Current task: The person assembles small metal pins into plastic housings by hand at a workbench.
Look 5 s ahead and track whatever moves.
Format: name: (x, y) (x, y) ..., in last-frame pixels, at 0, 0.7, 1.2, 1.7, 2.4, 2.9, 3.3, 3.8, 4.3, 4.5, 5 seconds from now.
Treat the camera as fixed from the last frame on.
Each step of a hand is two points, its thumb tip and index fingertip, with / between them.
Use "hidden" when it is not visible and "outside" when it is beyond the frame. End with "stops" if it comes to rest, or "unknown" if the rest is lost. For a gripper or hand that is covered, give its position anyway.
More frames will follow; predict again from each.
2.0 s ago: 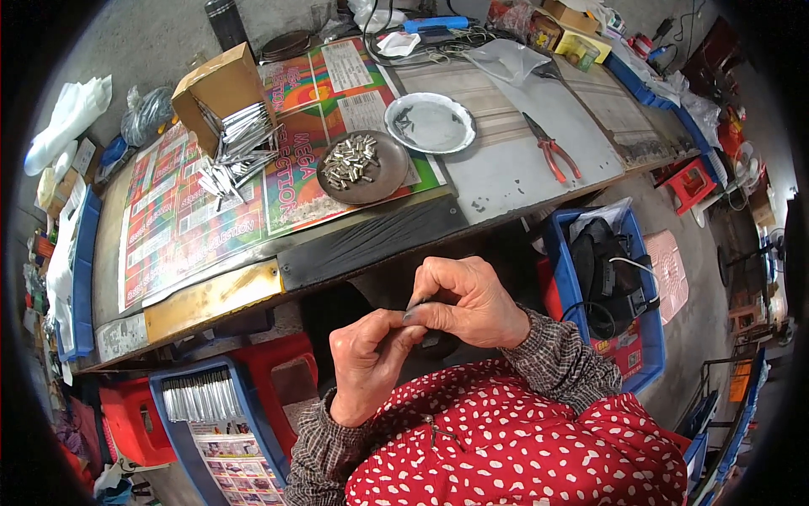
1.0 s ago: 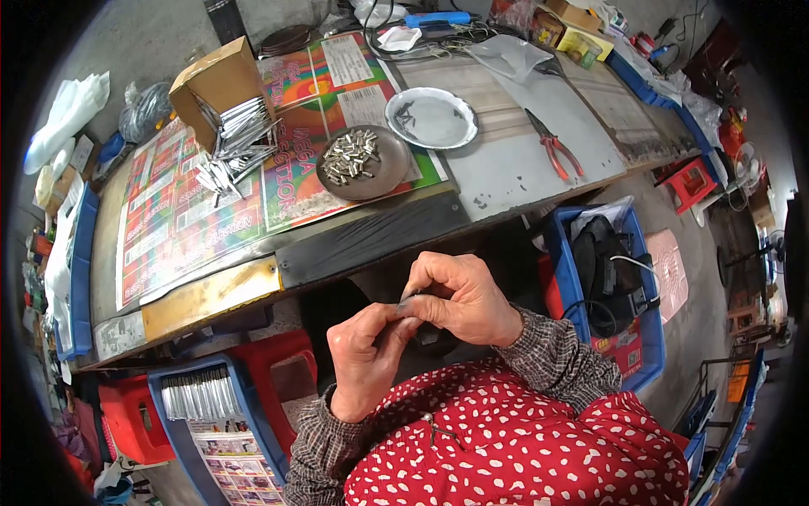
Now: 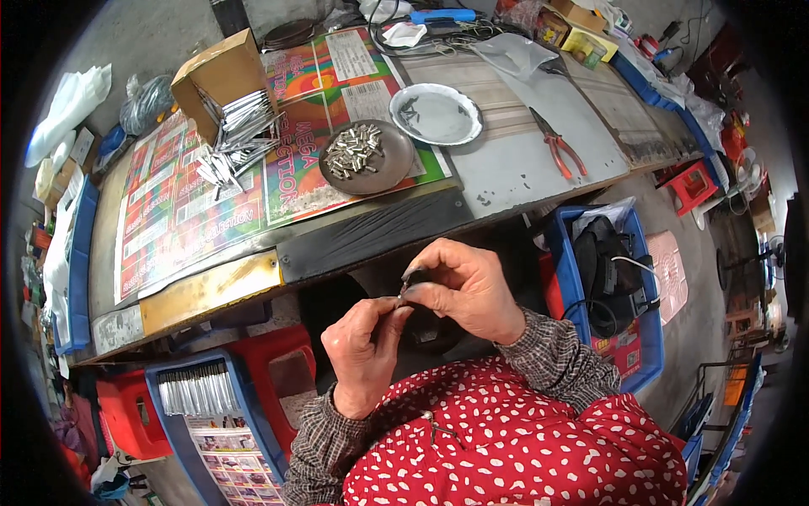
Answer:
silver pen-like barrel with dark tip: (399, 300) (405, 304) (379, 316) (226, 392) (228, 382) hidden hidden hidden hidden hidden hidden
left hand: (400, 309)/(393, 304) (404, 314)/(395, 308) (383, 324)/(372, 315) (229, 385)/(226, 385) (234, 386)/(230, 389) (227, 383)/(225, 383) (217, 330)/(214, 329) (229, 295)/(226, 294) (220, 243)/(217, 238) (204, 210)/(204, 199) (200, 193)/(204, 183)
right hand: (410, 289)/(409, 278) (414, 285)/(414, 278) (430, 275)/(428, 272) (418, 274)/(421, 272) (412, 277)/(415, 275) (410, 209)/(415, 205) (451, 128)/(452, 119) (474, 112)/(478, 111) (473, 119)/(477, 116) (467, 127)/(471, 120) (458, 130)/(461, 116)

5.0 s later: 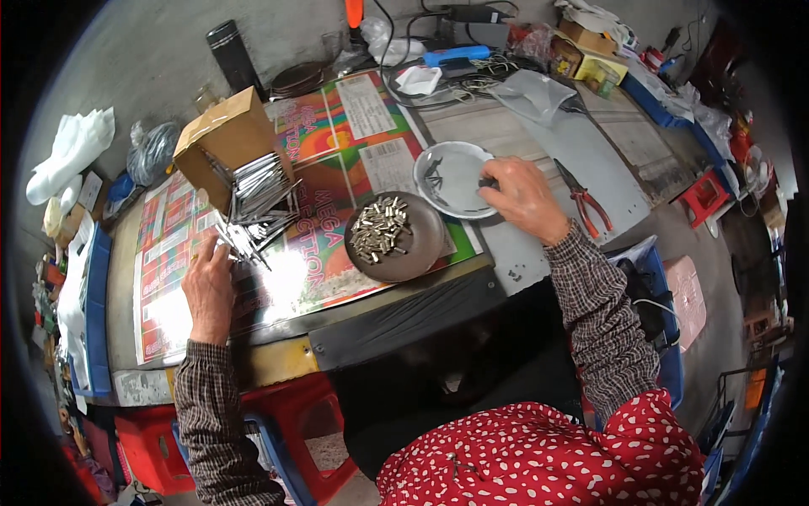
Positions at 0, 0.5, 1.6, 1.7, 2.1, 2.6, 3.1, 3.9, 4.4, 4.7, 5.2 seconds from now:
silver pen-like barrel with dark tip: (225, 239) (253, 274) (255, 294) (256, 294) (255, 296) (321, 395) outside outside outside outside outside
left hand: (219, 259)/(223, 249) (241, 282)/(241, 277) (245, 302)/(241, 299) (247, 303)/(242, 299) (245, 305)/(244, 299) (283, 349)/(279, 341) outside/(499, 505) outside outside outside outside
right hand: (486, 190)/(488, 176) (486, 200)/(485, 194) (499, 236)/(493, 224) (498, 246)/(490, 231) (496, 271)/(487, 247) (489, 303)/(485, 292) (496, 340)/(492, 332) (502, 362)/(499, 353) (499, 368)/(496, 359) (494, 379)/(490, 365) (489, 381)/(483, 371)

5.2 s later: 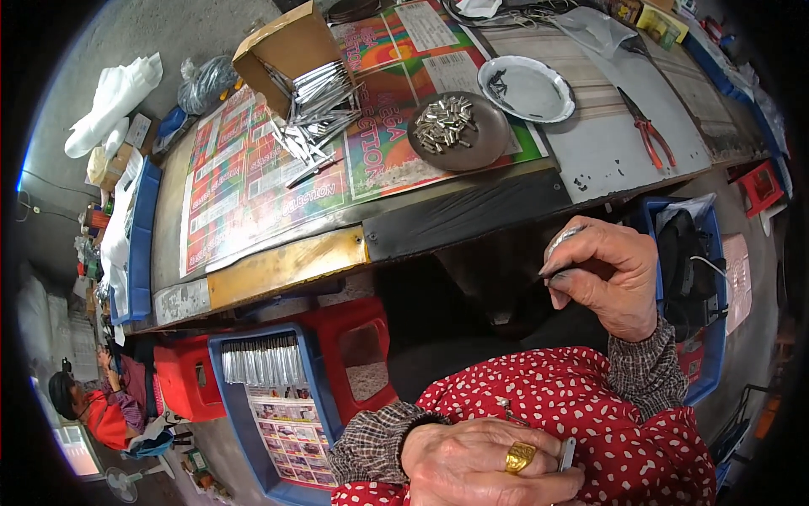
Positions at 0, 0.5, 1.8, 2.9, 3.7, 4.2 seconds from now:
silver pen-like barrel with dark tip: (566, 457) (562, 455) (505, 321) (502, 311) (497, 303) (502, 295)
left hand: outside outside (501, 330)/(508, 313) (494, 320)/(499, 306) (491, 309)/(493, 299) (493, 304)/(495, 293)
right hand: (551, 279)/(546, 264) (552, 288)/(548, 271) (532, 310)/(522, 299) (524, 296)/(520, 288) (518, 293)/(518, 286) (520, 276)/(515, 266)

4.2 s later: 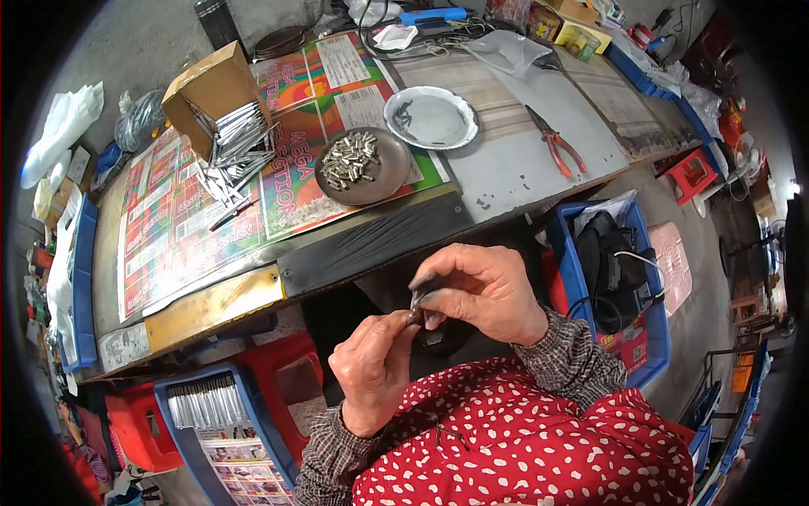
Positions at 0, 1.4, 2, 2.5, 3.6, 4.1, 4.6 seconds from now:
silver pen-like barrel with dark tip: (413, 316) (361, 298) (375, 302) (415, 309) (420, 321) (412, 317) (411, 314)
small silver metal cap: hidden hidden hidden (421, 282) (426, 313) hidden hidden
left hand: (407, 325)/(406, 316) (363, 311)/(358, 302) (374, 311)/(375, 300) (413, 323)/(412, 310) (425, 332)/(421, 321) (417, 325)/(413, 319) (416, 323)/(412, 319)
right hand: (424, 297)/(418, 287) (374, 182)/(372, 167) (413, 225)/(403, 206) (433, 278)/(424, 261) (426, 318)/(427, 305) (417, 308)/(422, 300) (415, 310)/(422, 300)

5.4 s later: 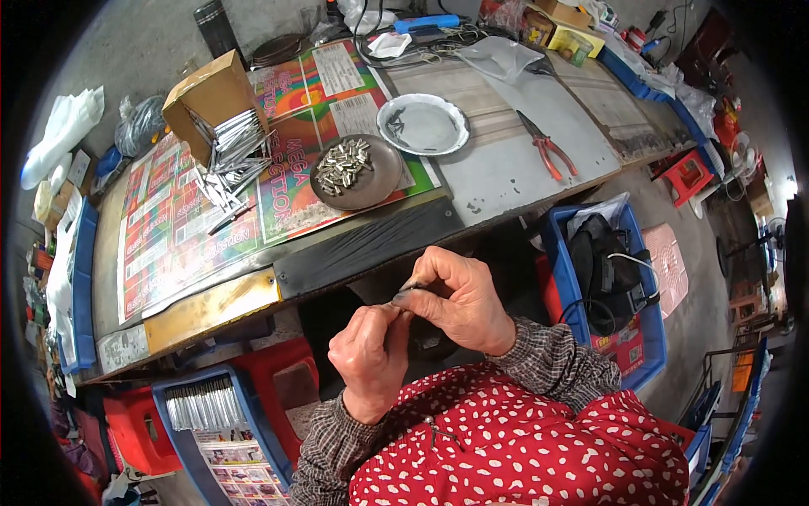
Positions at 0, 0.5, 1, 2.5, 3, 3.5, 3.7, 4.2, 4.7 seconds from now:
silver pen-like barrel with dark tip: (394, 306) (396, 312) (394, 309) (403, 318) (401, 321) (400, 328) (397, 324) (321, 356) (228, 413)
left hand: (404, 309)/(392, 311) (411, 315)/(401, 321) (406, 309)/(395, 317) (403, 325)/(396, 321) (405, 331)/(396, 329) (409, 336)/(399, 335) (412, 330)/(399, 331) (321, 365)/(311, 366) (233, 412)/(228, 414)
right hand: (400, 297)/(415, 290) (400, 305)/(417, 301) (394, 302)/(410, 298) (413, 302)/(411, 293) (414, 298)/(412, 293) (407, 326)/(412, 318) (401, 317)/(413, 314) (429, 285)/(433, 281) (415, 292)/(419, 290)

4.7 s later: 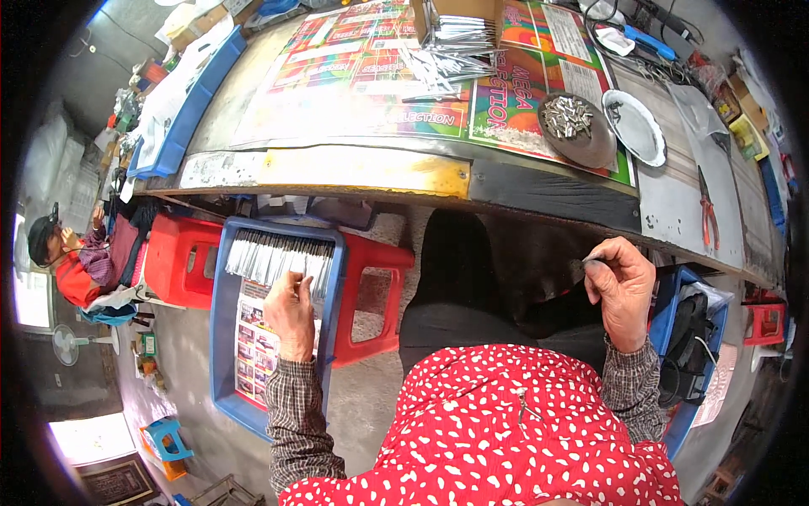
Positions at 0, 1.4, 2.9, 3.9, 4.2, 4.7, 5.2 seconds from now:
silver pen-like barrel with dark tip: (431, 96) (438, 99) (635, 363) (649, 369) (644, 375) (656, 357) (592, 269)
left hand: (306, 280)/(299, 281) (414, 105)/(416, 102) (634, 436)/(662, 402) (646, 429)/(664, 413) (631, 430)/(650, 416) (649, 411)/(658, 397) (569, 275)/(583, 270)
right hand: (587, 260)/(588, 261) (582, 249)/(585, 250) (625, 235)/(628, 234) (642, 209)/(644, 205) (650, 167)/(650, 162) (637, 148)/(640, 139) (644, 169)/(647, 162)

